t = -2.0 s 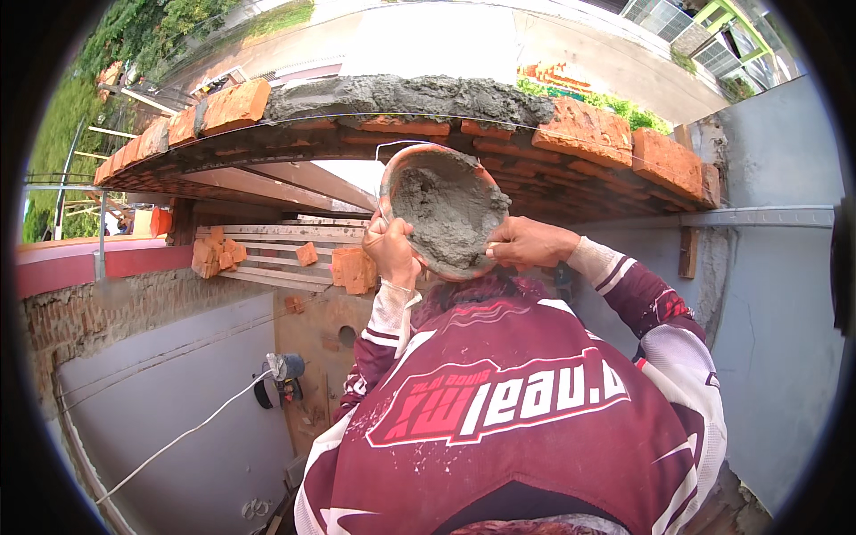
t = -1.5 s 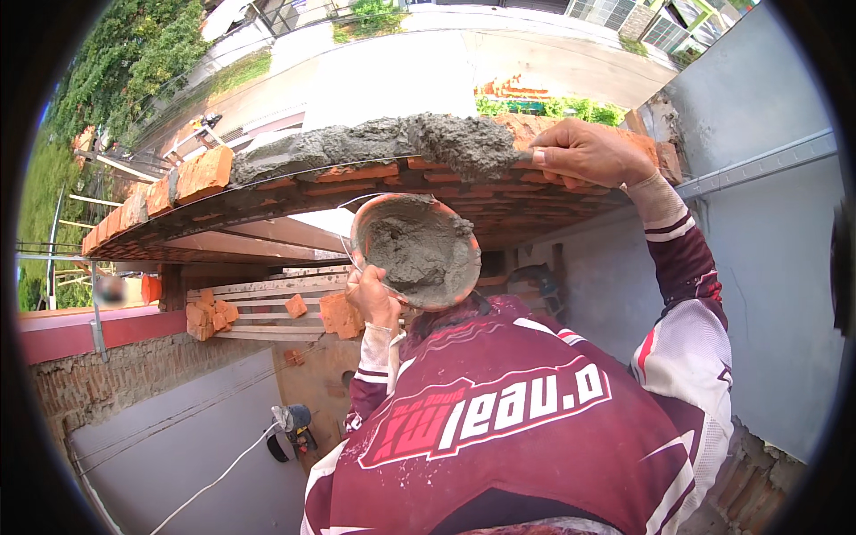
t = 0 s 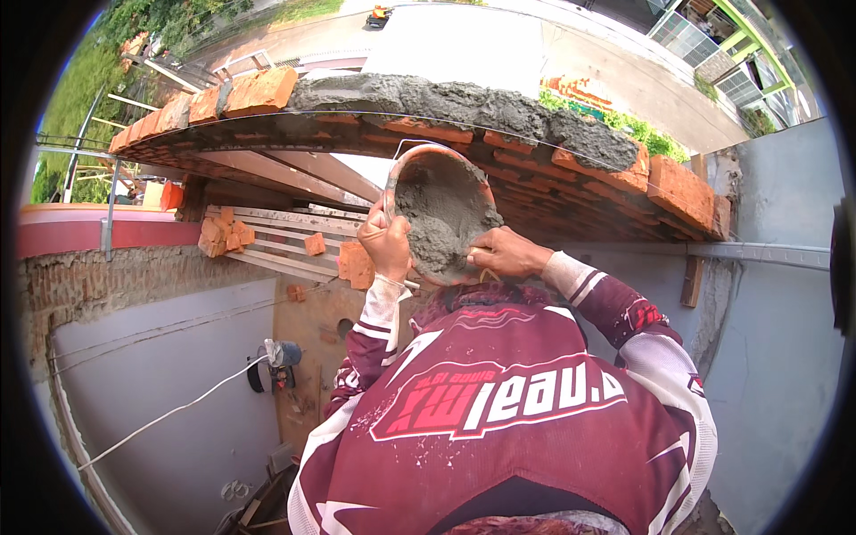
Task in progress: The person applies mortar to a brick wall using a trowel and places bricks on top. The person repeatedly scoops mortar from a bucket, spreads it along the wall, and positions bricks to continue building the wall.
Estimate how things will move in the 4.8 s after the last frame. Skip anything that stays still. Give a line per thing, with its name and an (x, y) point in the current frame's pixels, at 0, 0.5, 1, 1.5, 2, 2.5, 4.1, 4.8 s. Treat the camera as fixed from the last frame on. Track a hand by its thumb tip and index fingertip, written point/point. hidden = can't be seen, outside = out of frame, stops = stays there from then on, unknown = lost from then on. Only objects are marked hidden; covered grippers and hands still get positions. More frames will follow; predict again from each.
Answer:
orange mortar bucket: (440, 214) (448, 211) (461, 211) (467, 221) (460, 221) (454, 217) (480, 221) (454, 226)
wooden-handled trowel: (455, 251) (469, 245) (503, 237) (657, 157) (677, 161) (474, 250) (652, 175) (686, 181)
left hand: (399, 221)/(398, 231) (411, 221)/(402, 235) (413, 222)/(415, 212) (423, 227)/(423, 205) (421, 228)/(419, 210) (424, 220)/(425, 223) (429, 226)/(423, 221) (408, 236)/(407, 229)
right hand: (476, 260)/(476, 260) (482, 247)/(494, 246) (527, 245)/(530, 256) (683, 180)/(682, 169) (693, 213)/(695, 193) (479, 254)/(491, 257) (678, 200)/(673, 206) (703, 230)/(706, 212)

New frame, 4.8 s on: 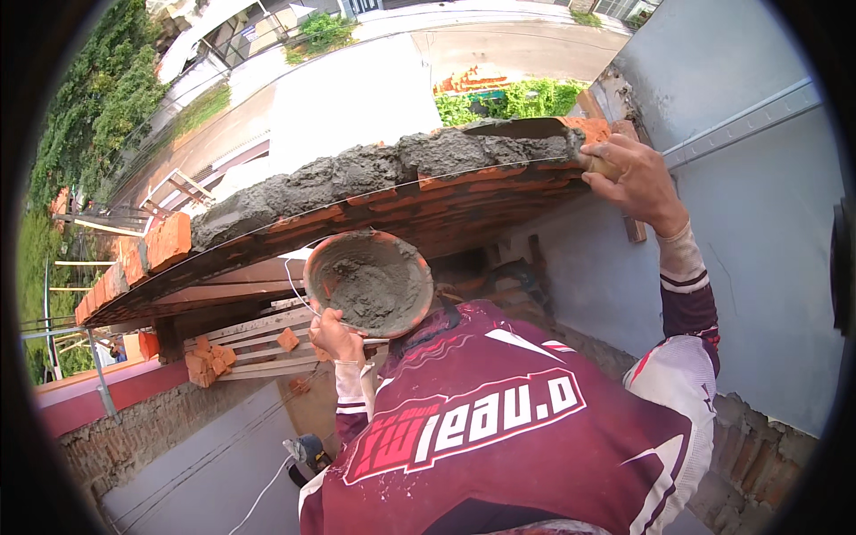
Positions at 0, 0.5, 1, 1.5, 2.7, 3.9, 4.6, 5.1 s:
orange mortar bucket: (369, 284) (347, 282) (320, 296) (320, 302) (325, 298) (320, 333) (332, 302) (315, 301)
wooden-handled trowel: (551, 135) (363, 294) (343, 257) (343, 259) (362, 296) (375, 148) (360, 250) (349, 301)
left hand: (333, 311)/(331, 304) (324, 311)/(325, 322) (310, 318)/(310, 334) (308, 327)/(309, 342) (310, 327)/(312, 342) (308, 365)/(299, 355) (310, 331)/(311, 341) (294, 336)/(295, 353)
right hand: (594, 174)/(589, 153) (397, 300)/(400, 293) (359, 277)/(367, 266) (371, 275)/(372, 264) (385, 298)/(380, 288) (414, 147)/(426, 143) (393, 271)/(401, 253) (379, 299)/(371, 292)

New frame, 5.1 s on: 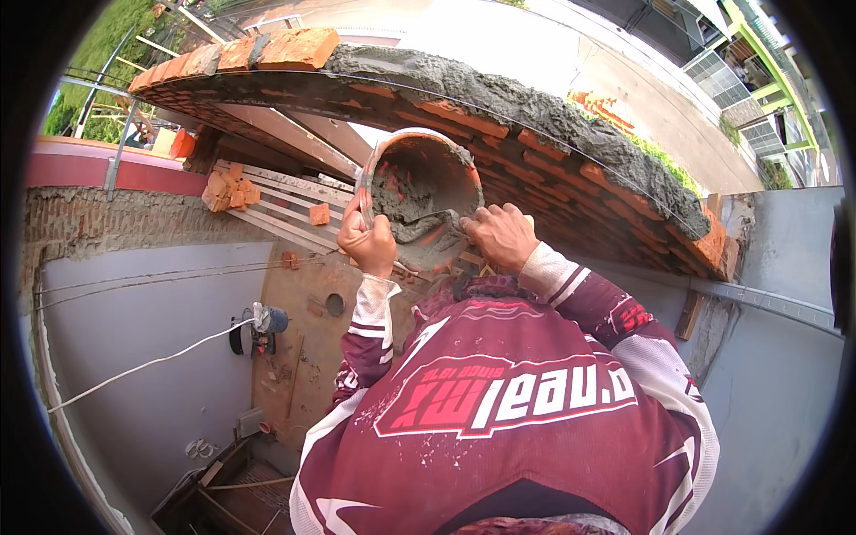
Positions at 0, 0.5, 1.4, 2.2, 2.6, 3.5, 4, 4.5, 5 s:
orange mortar bucket: (420, 199) (428, 207) (438, 216) (440, 212) (424, 207) (392, 198) (389, 210) (381, 212) (384, 215)
wooden-handled trowel: (445, 221) (439, 250) (706, 217) (486, 192) (432, 176) (412, 224) (404, 250) (412, 223) (423, 187)
left hand: (374, 217)/(363, 235) (392, 221)/(381, 236) (389, 226)/(386, 224) (399, 219)/(389, 192) (392, 218)/(384, 231) (358, 229)/(348, 246) (360, 234)/(355, 244) (366, 235)/(361, 252) (361, 233)/(356, 248)
right hand: (475, 238)/(471, 227) (452, 253)/(456, 253) (724, 240)/(723, 239) (501, 221)/(507, 210) (449, 206)/(456, 201) (427, 239)/(436, 231) (420, 252)/(437, 259) (431, 231)/(445, 226) (444, 208)/(449, 202)

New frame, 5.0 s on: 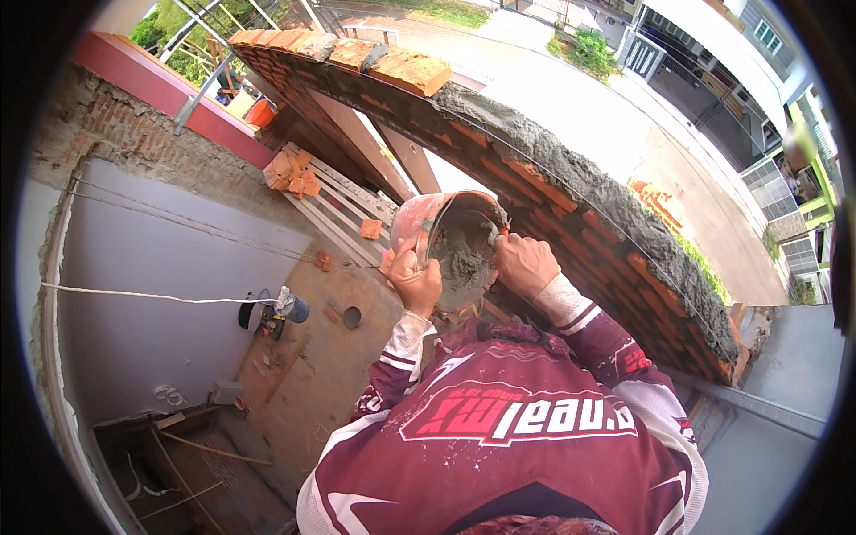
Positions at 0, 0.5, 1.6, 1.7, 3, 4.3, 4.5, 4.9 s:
orange mortar bucket: (451, 249) (448, 240) (406, 288) (380, 313) (376, 354) (375, 368) (375, 364) (385, 374)
wooden-handled trowel: (490, 235) (470, 253) (520, 261) (548, 266) (518, 5) (468, 24) (453, 28) (450, 9)
left hand: (426, 258)/(417, 269) (415, 253)/(405, 263) (378, 307)/(371, 303) (361, 337)/(353, 339) (369, 377)/(375, 384) (369, 391)/(374, 398) (369, 386)/(374, 394) (382, 395)/(386, 403)
right hand: (503, 259)/(508, 255) (493, 274)/(496, 265) (535, 302)/(537, 280) (556, 304)/(558, 283) outside/(495, 7) (444, 22)/(443, 30) (434, 29)/(436, 38) (424, 11)/(426, 19)

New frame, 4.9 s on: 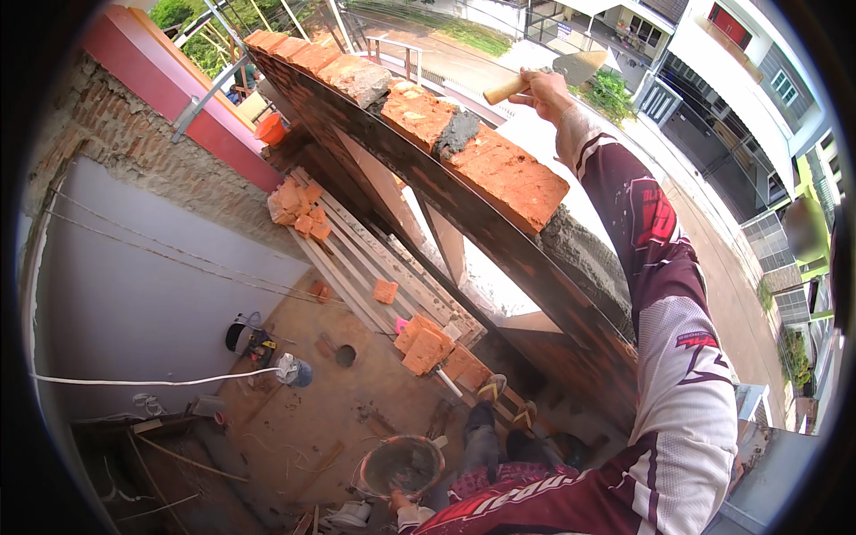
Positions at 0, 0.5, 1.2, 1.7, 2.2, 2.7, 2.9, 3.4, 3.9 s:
orange mortar bucket: (401, 468) (409, 476) (412, 466) (419, 471) (422, 468) (410, 434) (410, 416) (459, 392) (514, 413)
wooden-handled trowel: (554, 74) (518, 74) (521, 83) (488, 54) (486, 55) (520, 52) (531, 115) (515, 365) (529, 413)
left hand: (399, 491)/(401, 495) (405, 493)/(409, 497) (411, 489)/(414, 494) (419, 485)/(421, 491) (418, 485)/(420, 493) (399, 452)/(391, 449) (397, 434)/(382, 426) (423, 409)/(411, 387) (469, 429)/(464, 407)
right hand: (520, 67)/(517, 77) (489, 75)/(492, 85) (493, 82)/(495, 91) (455, 57)/(459, 64) (463, 53)/(466, 62) (516, 56)/(519, 52) (554, 212)/(551, 185) (540, 382)/(546, 376) (550, 427)/(549, 412)

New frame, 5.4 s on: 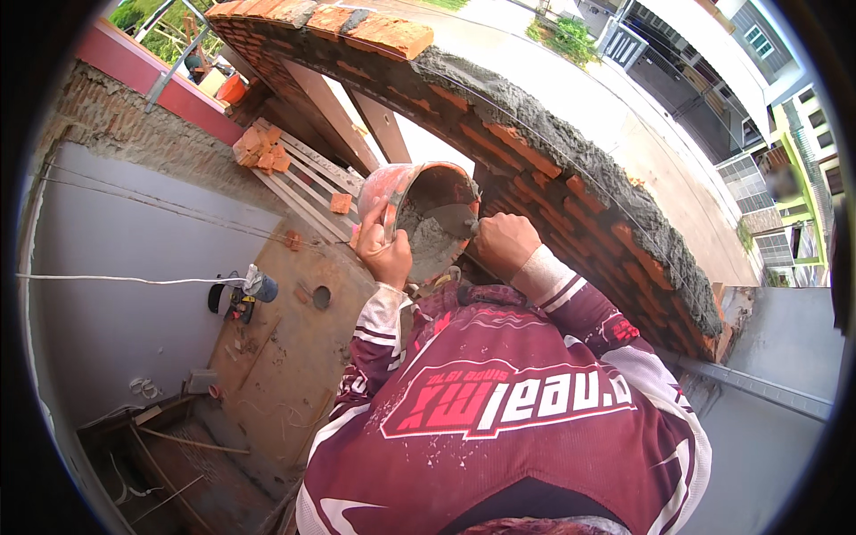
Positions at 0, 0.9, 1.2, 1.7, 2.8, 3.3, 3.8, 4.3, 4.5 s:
orange mortar bucket: (419, 219) (389, 242) (376, 244) (414, 204) (426, 209) (397, 238) (399, 237) (389, 242) (384, 246)
wooden-handled trowel: (460, 222) (425, 251) (495, 161) (466, 196) (458, 227) (466, 186) (485, 175) (520, 173) (483, 192)
left hand: (394, 229)/(389, 240) (362, 261)/(352, 246) (347, 266)/(338, 255) (388, 214)/(387, 208) (386, 223)/(380, 205) (362, 253)/(357, 246) (363, 251)/(357, 241) (357, 261)/(352, 253) (352, 266)/(346, 260)
right hand: (484, 244)/(494, 239) (465, 255)/(472, 249) (511, 185)/(518, 195) (471, 222)/(479, 218) (482, 245)/(491, 242) (497, 203)/(500, 208) (503, 200)/(512, 191) (534, 205)/(543, 191) (510, 220)/(513, 201)

